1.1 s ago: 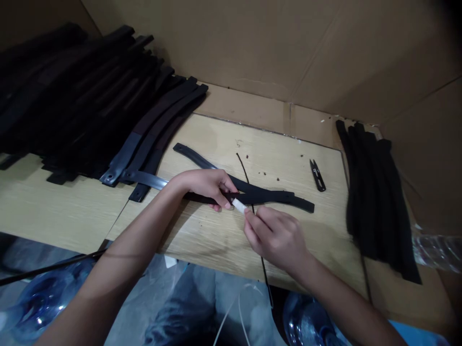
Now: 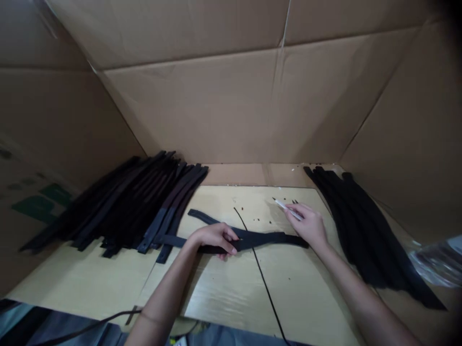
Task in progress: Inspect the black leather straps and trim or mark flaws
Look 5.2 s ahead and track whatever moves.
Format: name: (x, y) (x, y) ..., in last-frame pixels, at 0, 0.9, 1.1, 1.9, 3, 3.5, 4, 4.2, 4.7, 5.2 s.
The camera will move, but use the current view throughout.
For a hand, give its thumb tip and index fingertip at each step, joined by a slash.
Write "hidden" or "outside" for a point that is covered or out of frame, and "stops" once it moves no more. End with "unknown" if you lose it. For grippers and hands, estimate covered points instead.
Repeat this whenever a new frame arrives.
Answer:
black leather strap: (215, 249) (184, 206) (155, 195) (72, 198) (95, 193) (106, 193) hidden hidden hidden hidden
left hand: (239, 256)/(235, 252) (193, 206)/(194, 208) (166, 182)/(172, 190) (104, 183)/(106, 180) (118, 171)/(118, 171) (124, 174)/(122, 170) unknown

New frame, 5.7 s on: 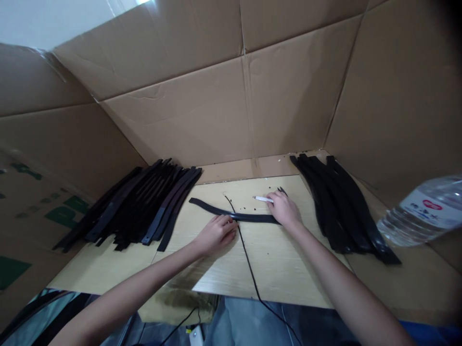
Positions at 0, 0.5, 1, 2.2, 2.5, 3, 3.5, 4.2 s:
black leather strap: (239, 217) (239, 217) (240, 218) (239, 218) (239, 219) (239, 214) (249, 202) (252, 194)
thin black cord: (246, 255) (246, 255) (246, 255) (246, 255) (246, 255) (241, 248) (236, 255) (228, 248)
left hand: (233, 233)/(239, 228) (234, 228)/(239, 226) (233, 225)/(237, 225) (232, 226)/(236, 227) (232, 225)/(236, 227) (233, 224)/(232, 228) (223, 215)/(225, 214) (212, 199)/(213, 205)
right hand: (269, 201)/(266, 200) (269, 201)/(267, 200) (270, 201)/(267, 201) (245, 220)/(243, 217) (245, 220)/(243, 216) (246, 216)/(244, 213) (254, 205)/(254, 202) (257, 199)/(256, 199)

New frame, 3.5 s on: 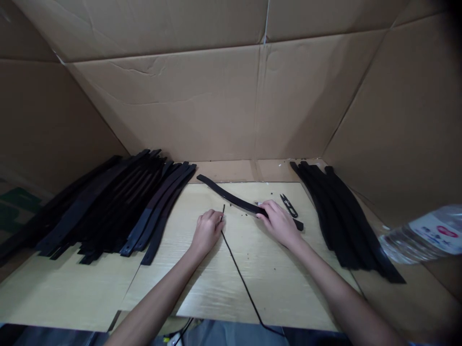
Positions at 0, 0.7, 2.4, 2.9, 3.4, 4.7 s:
black leather strap: (249, 207) (254, 199) hidden hidden (319, 151) (238, 174)
thin black cord: (237, 267) (230, 261) hidden hidden hidden (208, 241)
left hand: (223, 222)/(225, 220) (214, 205)/(214, 211) unknown

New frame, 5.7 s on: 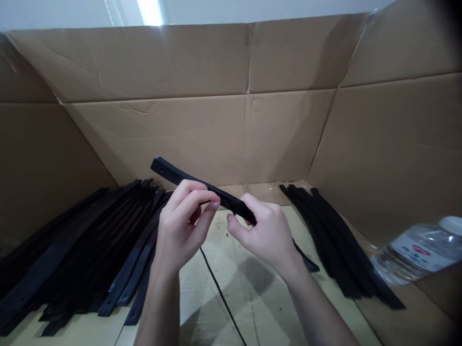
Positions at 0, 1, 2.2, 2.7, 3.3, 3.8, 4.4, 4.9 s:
black leather strap: (242, 210) (247, 206) (244, 200) (244, 202) (244, 205) (250, 198) (270, 205) (264, 210)
thin black cord: (219, 287) (215, 288) (217, 286) (218, 285) (221, 287) (218, 283) (231, 301) (225, 314)
left hand: (215, 203)/(219, 202) (220, 215)/(221, 215) (218, 211)/(215, 214) (226, 208)/(219, 215) (229, 204)/(218, 218) (226, 213)/(229, 220) (234, 217)/(233, 247) (224, 224)/(219, 255)
right hand: (231, 215)/(238, 215) (239, 207)/(257, 220) (242, 201)/(256, 219) (238, 203)/(257, 218) (237, 207)/(254, 221) (247, 198)/(263, 213) (265, 201)/(277, 218) (257, 206)/(273, 221)

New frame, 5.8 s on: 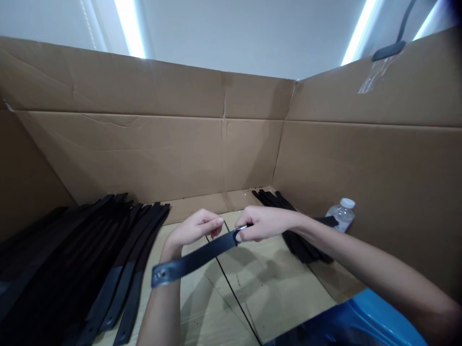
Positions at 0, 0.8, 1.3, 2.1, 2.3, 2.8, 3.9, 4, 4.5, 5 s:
black leather strap: (242, 234) (268, 176) (247, 192) (250, 193) (249, 193) (248, 194) (245, 228) (249, 227) (259, 204) (258, 223)
thin black cord: (227, 281) (238, 281) (239, 278) (242, 278) (243, 276) (245, 276) (243, 289) (244, 292) (243, 283) (244, 286)
left hand: (226, 222)/(216, 239) (239, 210)/(231, 229) (235, 203)/(231, 224) (239, 205)/(235, 226) (239, 205)/(236, 224) (239, 208)/(236, 228) (239, 246)/(227, 256) (235, 250)/(227, 258) (243, 227)/(235, 243) (237, 223)/(226, 235)
right hand: (239, 239)/(256, 240) (225, 194)/(234, 190) (232, 193)/(247, 200) (233, 195)/(246, 203) (233, 195)/(244, 204) (232, 195)/(249, 203) (241, 233)/(260, 239) (243, 239)/(258, 244) (255, 211)/(275, 211) (258, 237)/(274, 231)

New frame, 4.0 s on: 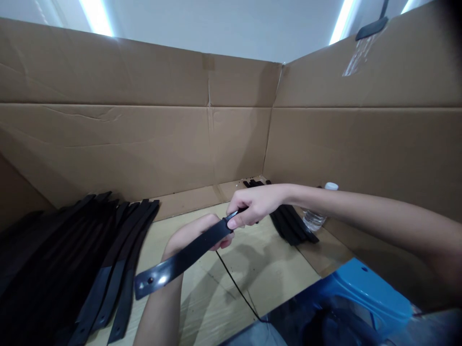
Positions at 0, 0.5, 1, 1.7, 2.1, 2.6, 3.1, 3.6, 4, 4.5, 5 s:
black leather strap: (235, 217) (244, 193) (243, 213) (269, 188) (262, 175) (229, 182) (231, 185) (236, 187) (249, 166) (247, 208) (275, 179)
thin black cord: (232, 279) (231, 271) (233, 274) (233, 270) (231, 264) (231, 260) (230, 262) (235, 261) (237, 258) (236, 264) (236, 272)
left hand: (223, 240)/(216, 249) (229, 218)/(224, 234) (224, 214)/(214, 227) (236, 217)/(226, 228) (227, 199)/(223, 214) (215, 190)/(217, 206) (219, 193)/(218, 209) (225, 196)/(223, 212) (229, 199)/(231, 211) (224, 197)/(215, 213) (232, 206)/(223, 220)
right hand: (229, 229)/(244, 233) (239, 201)/(260, 200) (242, 227)/(259, 219) (261, 221)/(259, 212) (232, 194)/(235, 191) (216, 185)/(227, 193) (219, 188)/(236, 195) (224, 193)/(240, 199) (239, 168)/(249, 179) (243, 220)/(260, 223) (258, 210)/(270, 205)

